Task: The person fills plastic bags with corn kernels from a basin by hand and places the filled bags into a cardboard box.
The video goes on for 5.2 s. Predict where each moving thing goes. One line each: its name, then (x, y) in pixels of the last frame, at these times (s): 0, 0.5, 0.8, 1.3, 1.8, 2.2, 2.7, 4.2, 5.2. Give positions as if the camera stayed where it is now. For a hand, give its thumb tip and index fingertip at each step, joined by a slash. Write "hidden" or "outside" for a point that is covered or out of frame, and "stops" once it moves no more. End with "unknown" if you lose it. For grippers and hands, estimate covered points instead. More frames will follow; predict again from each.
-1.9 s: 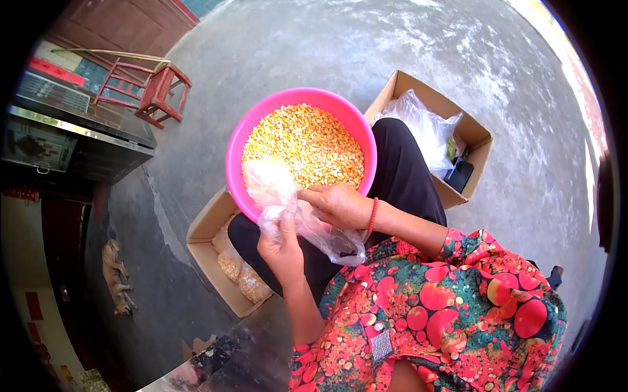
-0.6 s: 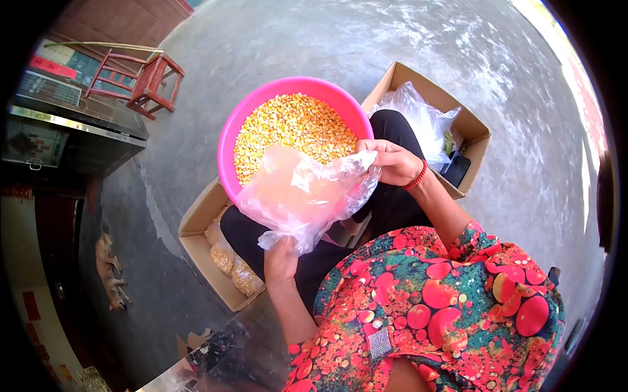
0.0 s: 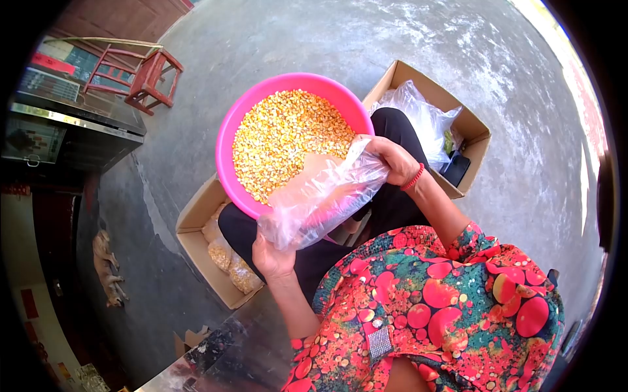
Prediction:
clear plastic bag: (322, 194) (328, 184) (305, 179) (302, 180) (291, 127) (302, 144) (308, 145) (293, 130) (275, 132)
left hand: (263, 233)/(268, 214) (302, 215)/(295, 206) (242, 197)/(247, 189) (247, 189)/(256, 177) (230, 163)/(247, 158) (245, 167)/(260, 166) (253, 160)/(266, 171) (241, 143)/(239, 128) (258, 158)/(237, 128)
right hand: (364, 147)/(351, 146) (358, 142)/(346, 146) (342, 137)/(332, 128) (312, 178)/(305, 170) (287, 161)/(286, 157) (398, 336)/(384, 326) (399, 322)/(399, 321) (277, 183)/(271, 174) (282, 111)/(273, 104)

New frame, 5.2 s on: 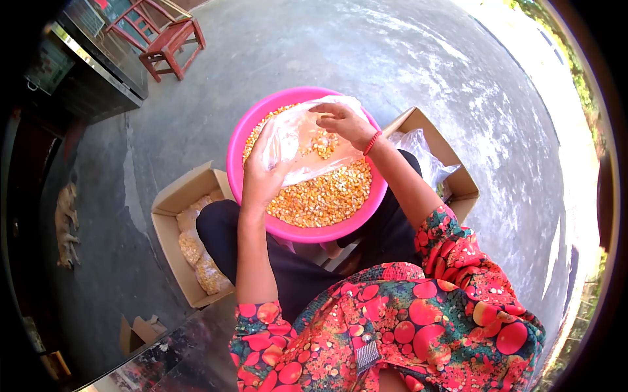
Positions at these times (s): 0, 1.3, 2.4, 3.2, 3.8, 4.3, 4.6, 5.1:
clear plastic bag: (312, 140) (329, 138) (323, 139) (327, 142) (323, 147) (327, 144) stops
left hand: (287, 160)/(275, 123) (296, 168)/(297, 133) (296, 167)/(290, 132) (301, 168)/(293, 135) stops
right hand: (318, 123)/(309, 113) (300, 192)/(298, 197) (309, 213)/(306, 215) (311, 195)/(313, 203) (325, 114)/(317, 125) (316, 208)/(313, 201) (313, 220)/(319, 216) (324, 190)/(326, 202)

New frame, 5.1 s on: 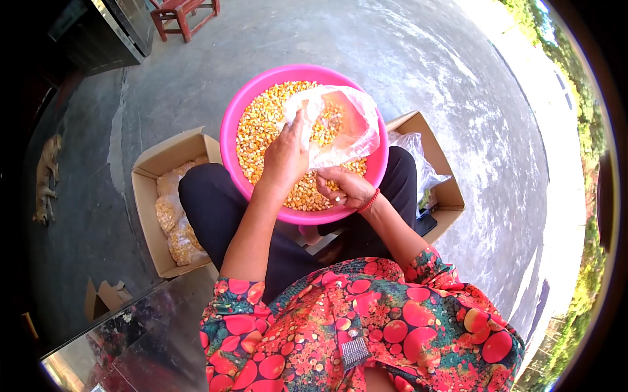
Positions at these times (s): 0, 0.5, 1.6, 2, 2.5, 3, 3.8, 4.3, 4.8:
clear plastic bag: (335, 124) (326, 128) (332, 126) (332, 126) (321, 127) (323, 115) (329, 123) (326, 124) (318, 119)
left hand: (301, 148)/(299, 110) (301, 145)/(298, 105) (300, 147)/(299, 111) (296, 145)/(295, 108) (295, 145)/(291, 105) (295, 139)/(289, 103) stops
right hand: (321, 172)/(320, 184) (343, 94)/(336, 100) (301, 199)/(304, 194) (306, 186)/(307, 193) (327, 98)/(317, 100) (328, 144)/(322, 155) (300, 193)/(305, 192) (326, 160)/(325, 175) (330, 91)/(321, 88)

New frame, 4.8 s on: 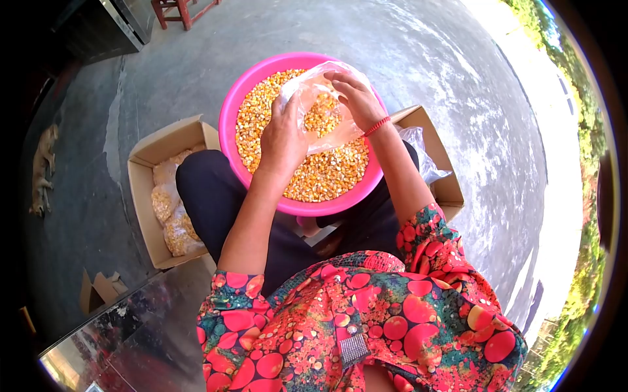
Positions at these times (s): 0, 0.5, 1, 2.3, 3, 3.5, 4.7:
clear plastic bag: (323, 108) (333, 105) (335, 107) (329, 108) (336, 113) stops
left hand: (297, 125)/(294, 90) (298, 131)/(309, 114) (304, 128)/(306, 108) (309, 133)/(302, 104) stops
right hand: (336, 80)/(326, 77) (310, 179)/(303, 175) (299, 182)/(300, 180) (339, 115)/(332, 121) (293, 190)/(297, 185) (315, 162)/(315, 174) (308, 177)/(308, 168)

